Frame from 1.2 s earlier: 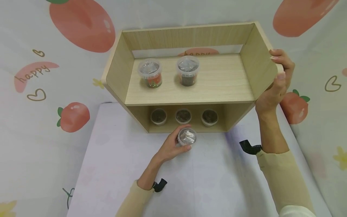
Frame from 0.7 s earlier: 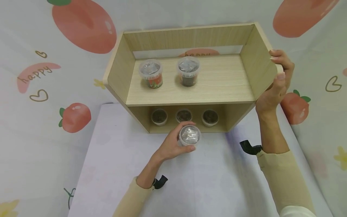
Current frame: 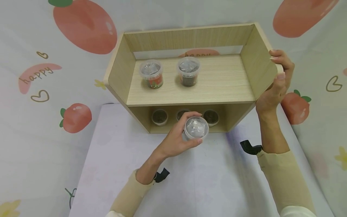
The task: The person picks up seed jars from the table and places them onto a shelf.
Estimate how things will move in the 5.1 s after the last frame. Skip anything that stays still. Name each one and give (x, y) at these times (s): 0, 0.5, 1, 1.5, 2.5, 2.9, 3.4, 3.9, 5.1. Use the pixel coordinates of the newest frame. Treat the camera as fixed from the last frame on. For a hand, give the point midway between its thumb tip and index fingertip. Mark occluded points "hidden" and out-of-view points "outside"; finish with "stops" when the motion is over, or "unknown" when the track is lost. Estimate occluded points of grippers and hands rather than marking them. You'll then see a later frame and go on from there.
clear plastic seed jar with foil lid: (196, 129) (203, 120) (209, 108) (210, 98) (230, 76) (236, 69) (236, 66) (233, 68) (232, 71)
left hand: (200, 128) (207, 118) (214, 105) (216, 94) (236, 73) (242, 66) (240, 62) (238, 64) (228, 72)

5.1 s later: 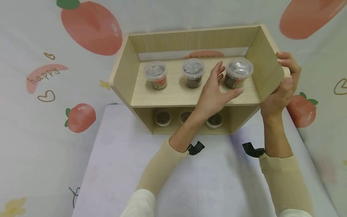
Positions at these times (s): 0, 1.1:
left hand: (233, 74) (206, 109)
right hand: (283, 67) (276, 86)

